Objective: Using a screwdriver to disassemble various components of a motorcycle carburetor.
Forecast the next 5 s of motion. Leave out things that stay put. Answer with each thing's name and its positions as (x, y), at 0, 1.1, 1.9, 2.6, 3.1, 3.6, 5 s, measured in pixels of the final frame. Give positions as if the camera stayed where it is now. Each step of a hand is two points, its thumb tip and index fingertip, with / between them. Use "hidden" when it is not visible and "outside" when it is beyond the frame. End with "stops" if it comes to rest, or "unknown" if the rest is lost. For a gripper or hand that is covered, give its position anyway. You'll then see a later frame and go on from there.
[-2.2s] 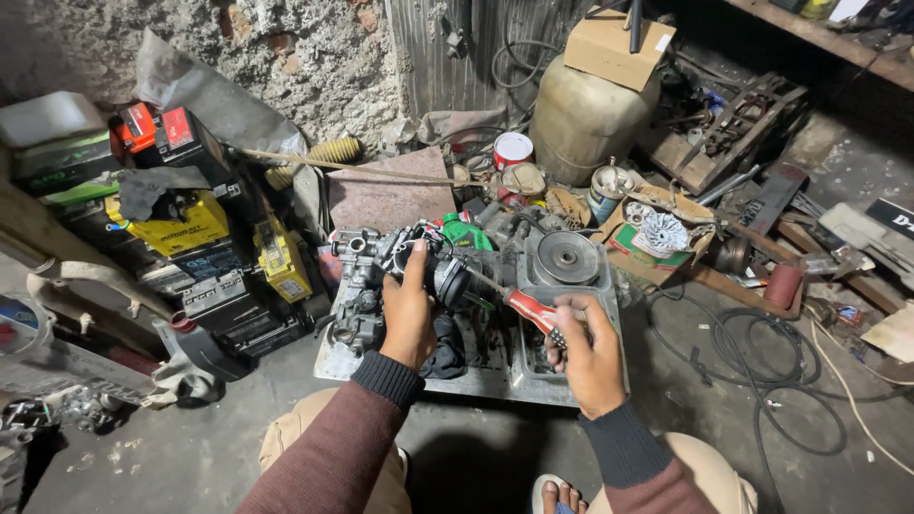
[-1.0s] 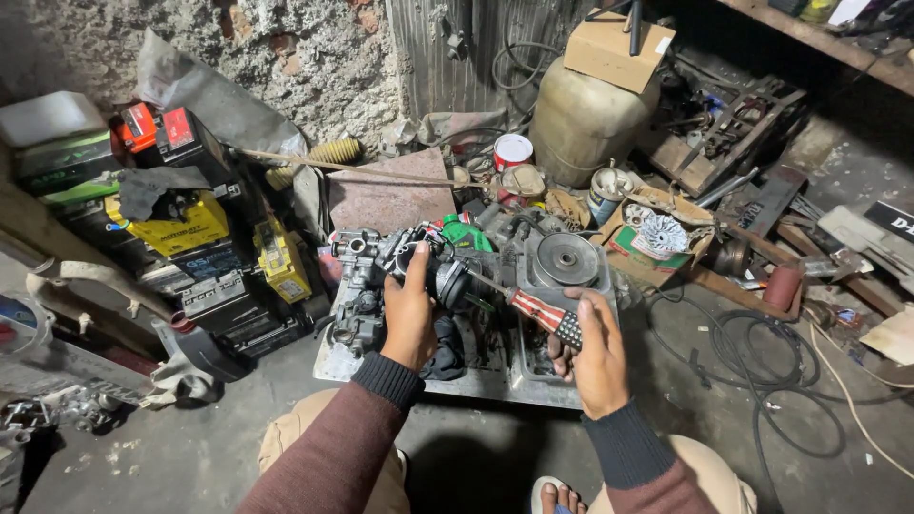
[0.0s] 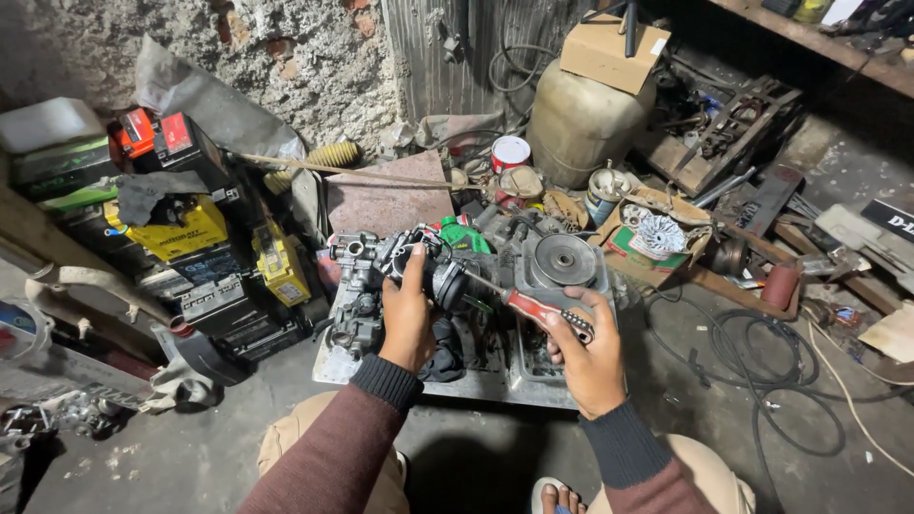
right hand: (549, 316)/(565, 293) (563, 310)/(567, 291) (555, 314)/(572, 288) (565, 309)/(574, 294) (567, 309)/(568, 292) (571, 309)/(563, 297) (560, 312)/(565, 299)

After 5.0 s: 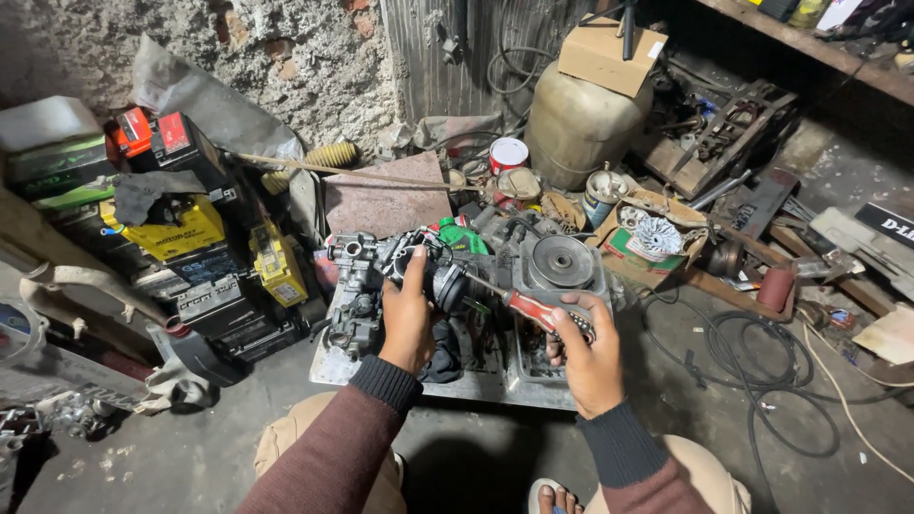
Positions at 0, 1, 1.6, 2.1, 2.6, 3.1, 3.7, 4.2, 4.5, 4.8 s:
right hand: (557, 313)/(562, 301) (558, 313)/(569, 294) (568, 308)/(556, 301) (558, 311)/(557, 298) (557, 313)/(552, 303) (558, 313)/(552, 303) (565, 310)/(563, 295) (556, 317)/(582, 288) (566, 311)/(574, 293) (552, 317)/(579, 288)

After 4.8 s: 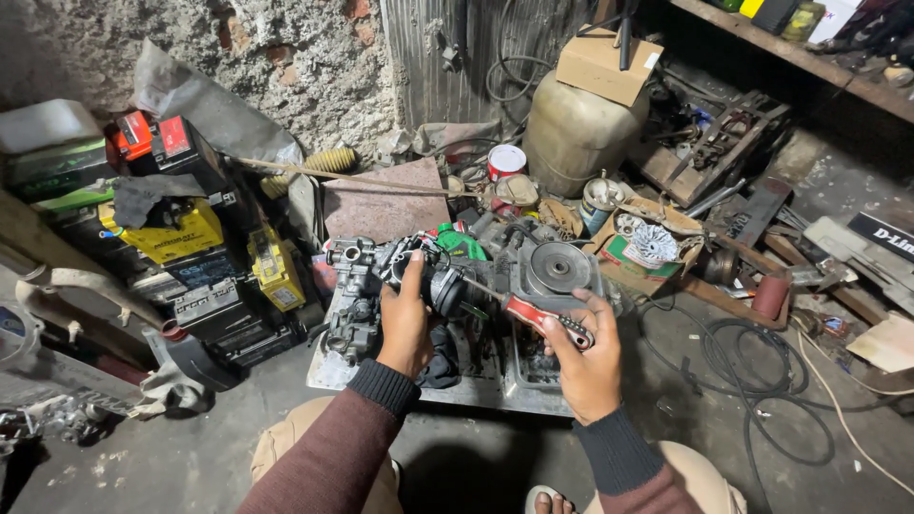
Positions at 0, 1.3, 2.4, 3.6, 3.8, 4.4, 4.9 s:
right hand: (551, 321)/(578, 293) (556, 318)/(570, 299) (569, 313)/(564, 301) (574, 312)/(563, 303) (562, 316)/(575, 297) (560, 315)/(569, 295) (578, 309)/(563, 302)

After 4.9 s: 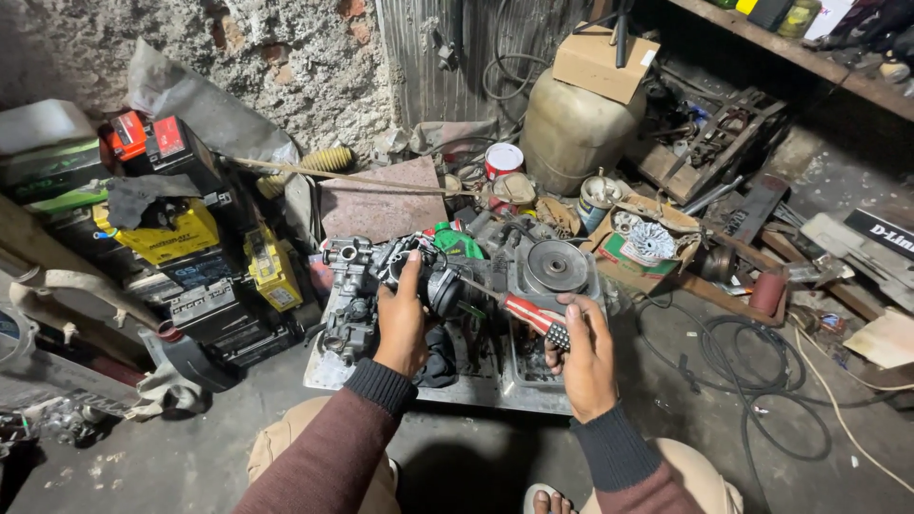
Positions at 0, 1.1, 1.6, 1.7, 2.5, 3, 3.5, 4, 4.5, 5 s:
right hand: (573, 307)/(558, 300) (566, 309)/(557, 302) (551, 317)/(569, 293) (550, 315)/(568, 290) (569, 308)/(557, 303) (564, 311)/(559, 302) (562, 312)/(568, 291) (574, 307)/(561, 297) (560, 313)/(568, 290) (562, 312)/(557, 300)

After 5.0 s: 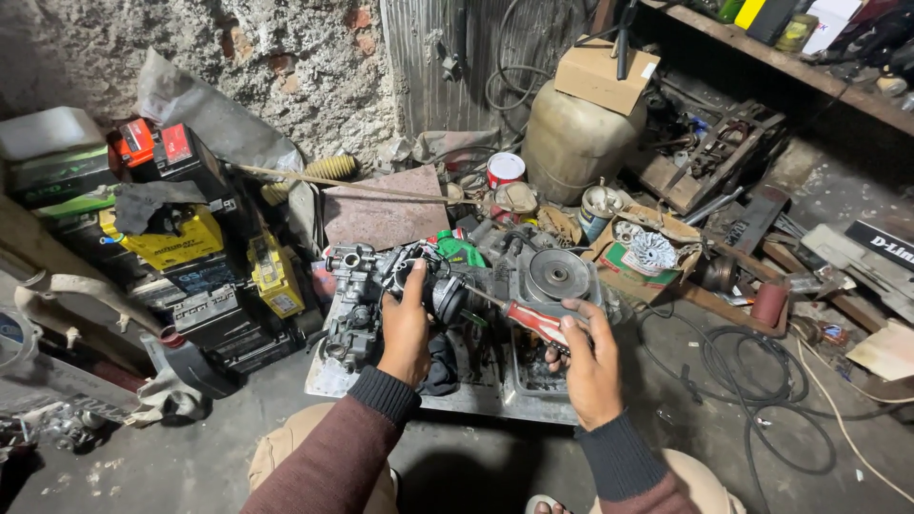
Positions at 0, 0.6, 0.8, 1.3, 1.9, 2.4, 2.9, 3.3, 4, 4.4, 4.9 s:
right hand: (566, 320)/(560, 309) (569, 319)/(560, 311) (569, 318)/(559, 311) (568, 318)/(558, 311) (572, 315)/(559, 310) (565, 318)/(567, 302) (562, 323)/(579, 300) (578, 314)/(564, 306) (578, 313)/(563, 307) (561, 319)/(575, 300) (567, 316)/(570, 299)

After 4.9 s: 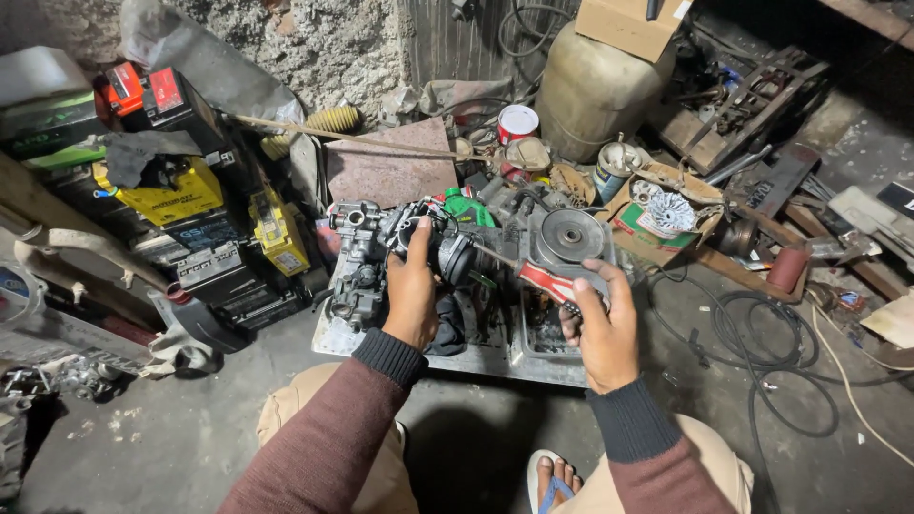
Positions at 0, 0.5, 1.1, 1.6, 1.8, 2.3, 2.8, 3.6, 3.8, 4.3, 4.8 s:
right hand: (581, 282)/(585, 264) (584, 281)/(582, 268) (585, 281)/(582, 268) (586, 282)/(574, 275) (571, 289)/(584, 274) (577, 286)/(591, 267) (576, 287)/(591, 263) (594, 278)/(577, 268) (572, 285)/(588, 257) (577, 284)/(579, 264) (589, 281)/(569, 272)

